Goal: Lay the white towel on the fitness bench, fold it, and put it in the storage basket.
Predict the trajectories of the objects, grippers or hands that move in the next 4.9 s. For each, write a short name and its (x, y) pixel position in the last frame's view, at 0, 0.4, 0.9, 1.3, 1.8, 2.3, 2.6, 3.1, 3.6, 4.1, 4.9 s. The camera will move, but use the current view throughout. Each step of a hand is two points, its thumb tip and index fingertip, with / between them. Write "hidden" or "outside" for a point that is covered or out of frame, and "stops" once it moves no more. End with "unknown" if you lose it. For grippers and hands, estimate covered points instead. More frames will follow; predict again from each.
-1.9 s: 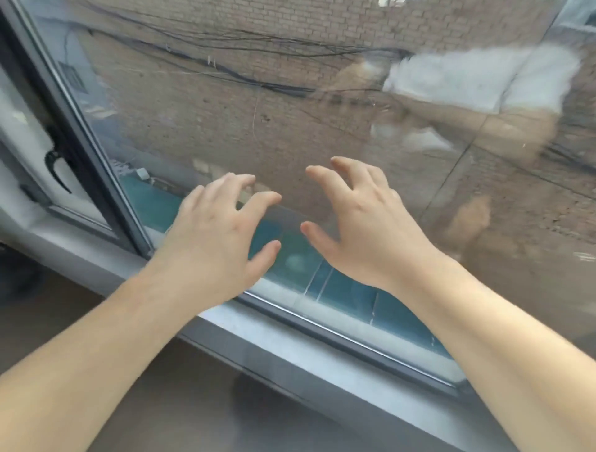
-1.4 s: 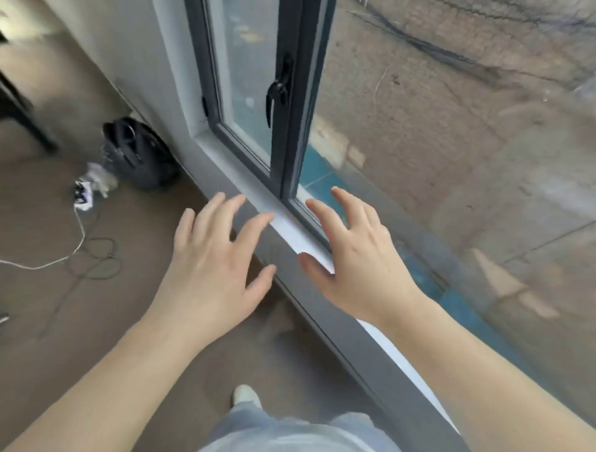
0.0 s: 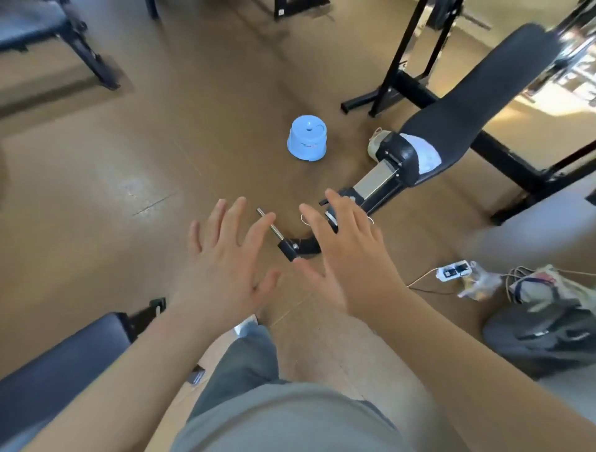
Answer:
left hand: (275, 271)/(264, 217) (195, 128)/(187, 87) (188, 18)/outside outside outside outside outside outside outside (450, 37)/(468, 38) (434, 98)/(452, 95)
right hand: (298, 261)/(310, 209) (209, 116)/(220, 78) (203, 14)/outside outside outside outside outside outside outside (451, 45)/(472, 46) (439, 99)/(459, 94)

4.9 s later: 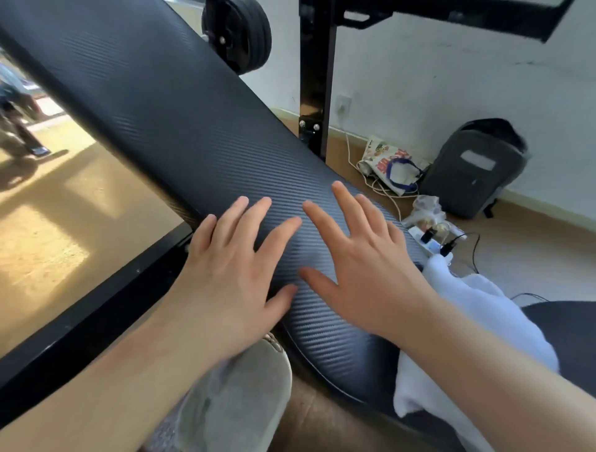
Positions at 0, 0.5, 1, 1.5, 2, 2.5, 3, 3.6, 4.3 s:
white towel: (480, 331) (480, 331) (480, 331) (463, 378) (453, 361) (471, 396) (469, 371) (454, 354) (478, 391)
gray cloth: hidden hidden hidden hidden hidden hidden (495, 427) (495, 386) hidden
left hand: (290, 287)/(286, 220) (352, 323)/(348, 257) (454, 400)/(453, 329) (434, 434)/(448, 350) (413, 388)/(433, 342) (446, 359)/(455, 357) (479, 407)/(465, 384) (404, 319)/(431, 311) (501, 333)/(484, 342)
right hand: (298, 265)/(308, 194) (358, 293)/(372, 219) (434, 335)/(446, 272) (453, 367)/(460, 305) (470, 440)/(479, 323) (484, 421)/(464, 343) (552, 379)/(531, 349) outside/(556, 325) (518, 404)/(526, 329)

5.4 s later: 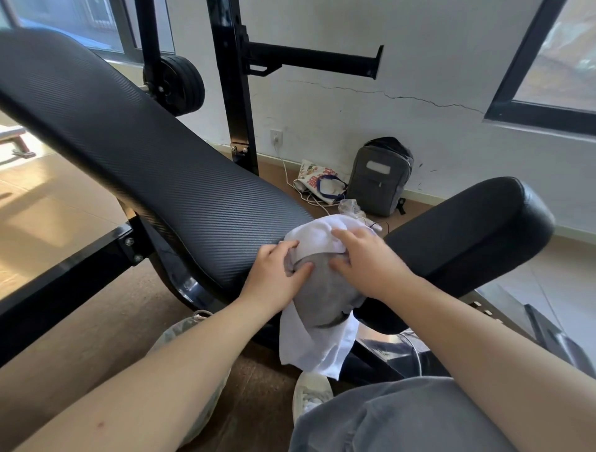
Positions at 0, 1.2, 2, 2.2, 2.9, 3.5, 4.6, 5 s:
white towel: (315, 289) (306, 311) (250, 255) (255, 263) (253, 279) (244, 284) (215, 328) (178, 309)
gray cloth: (326, 291) (331, 277) (340, 259) (332, 265) (334, 256) stops
left hand: (311, 263)/(296, 236) (295, 292)/(296, 231) (213, 200)/(201, 190) (254, 222)/(231, 198) (259, 234)/(258, 208) (232, 210)/(241, 203) (167, 184)/(181, 183) (122, 153)/(140, 152)
right hand: (334, 257)/(333, 226) (323, 280)/(297, 234) (339, 265)/(325, 223) (313, 268)/(312, 232) (261, 232)/(251, 193) (244, 220)/(230, 202) (234, 273)/(243, 275) (260, 238)/(257, 236)

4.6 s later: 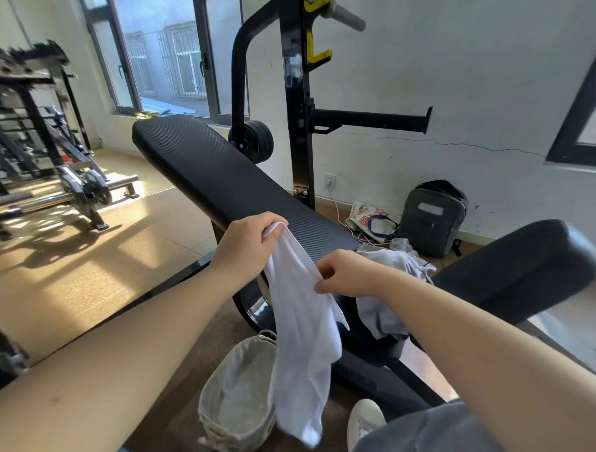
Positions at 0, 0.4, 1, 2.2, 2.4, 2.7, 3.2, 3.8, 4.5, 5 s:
white towel: (303, 326) (278, 309) (281, 294) (285, 210) (277, 212) (263, 211) (237, 202) (234, 203) (241, 203) (254, 217)
left hand: (278, 220)/(284, 220) (257, 200)/(263, 199) (212, 178)/(225, 176) (215, 129)/(217, 130) (209, 138)/(210, 137) (195, 141)/(197, 141) (162, 139)/(161, 137) (144, 139)/(152, 135) (150, 145)/(151, 129) (209, 171)/(212, 159)
right hand: (315, 287)/(323, 289) (334, 262)/(333, 260) (368, 204)/(360, 201) (329, 117)/(324, 113) (311, 132)/(308, 128) (288, 142)/(286, 138) (252, 133)/(249, 131) (231, 134)/(227, 133) (226, 149)/(231, 135) (263, 177)/(266, 161)

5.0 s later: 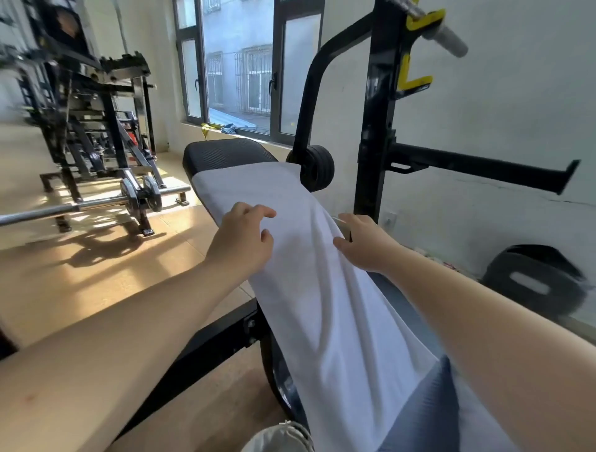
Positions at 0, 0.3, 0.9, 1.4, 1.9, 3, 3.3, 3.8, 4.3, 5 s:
white towel: (312, 294) (312, 294) (313, 288) (325, 296) (331, 294) (360, 314) (371, 335) (359, 323) (336, 301) (309, 277)
left hand: (265, 225)/(271, 207) (315, 280)/(322, 269) (367, 365)/(377, 347) outside/(398, 408) outside/(390, 446) (404, 354)/(408, 365) (372, 336)/(377, 350) (319, 293)/(309, 293) (268, 260)/(277, 249) (231, 222)/(232, 215)
right hand: (335, 237)/(339, 213) (376, 290)/(375, 259) (430, 358)/(410, 342) (471, 356)/(447, 325) (485, 366)/(458, 318) (555, 357)/(541, 354) (539, 354)/(530, 354) (494, 291)/(505, 293) (424, 252)/(404, 242) (352, 209)/(336, 195)

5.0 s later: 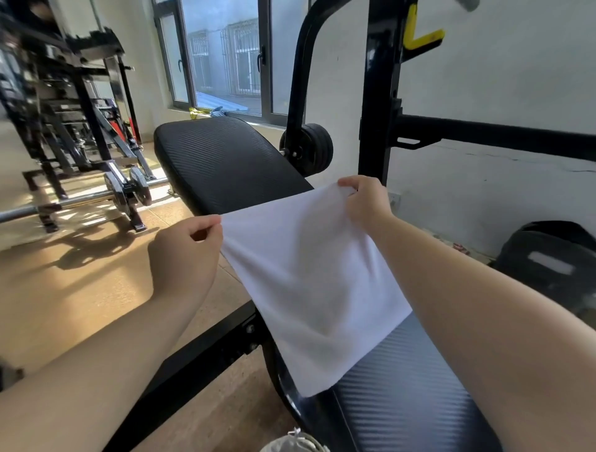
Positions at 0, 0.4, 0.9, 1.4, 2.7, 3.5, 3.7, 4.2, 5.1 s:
white towel: (312, 280) (299, 280) (306, 283) (323, 293) outside (154, 449) outside outside outside
left hand: (211, 221)/(213, 210) (215, 223)/(205, 209) (221, 231)/(214, 227) (224, 244)/(225, 234) (99, 351)/(99, 351) outside outside outside (201, 448)/(199, 437)
right hand: (360, 194)/(339, 178) (328, 194)/(325, 188) (331, 202)/(342, 198) (352, 212)/(349, 205) (457, 296)/(448, 301) (267, 332)/(271, 298) (230, 341)/(227, 335) (231, 429)/(232, 434) (217, 448)/(205, 437)

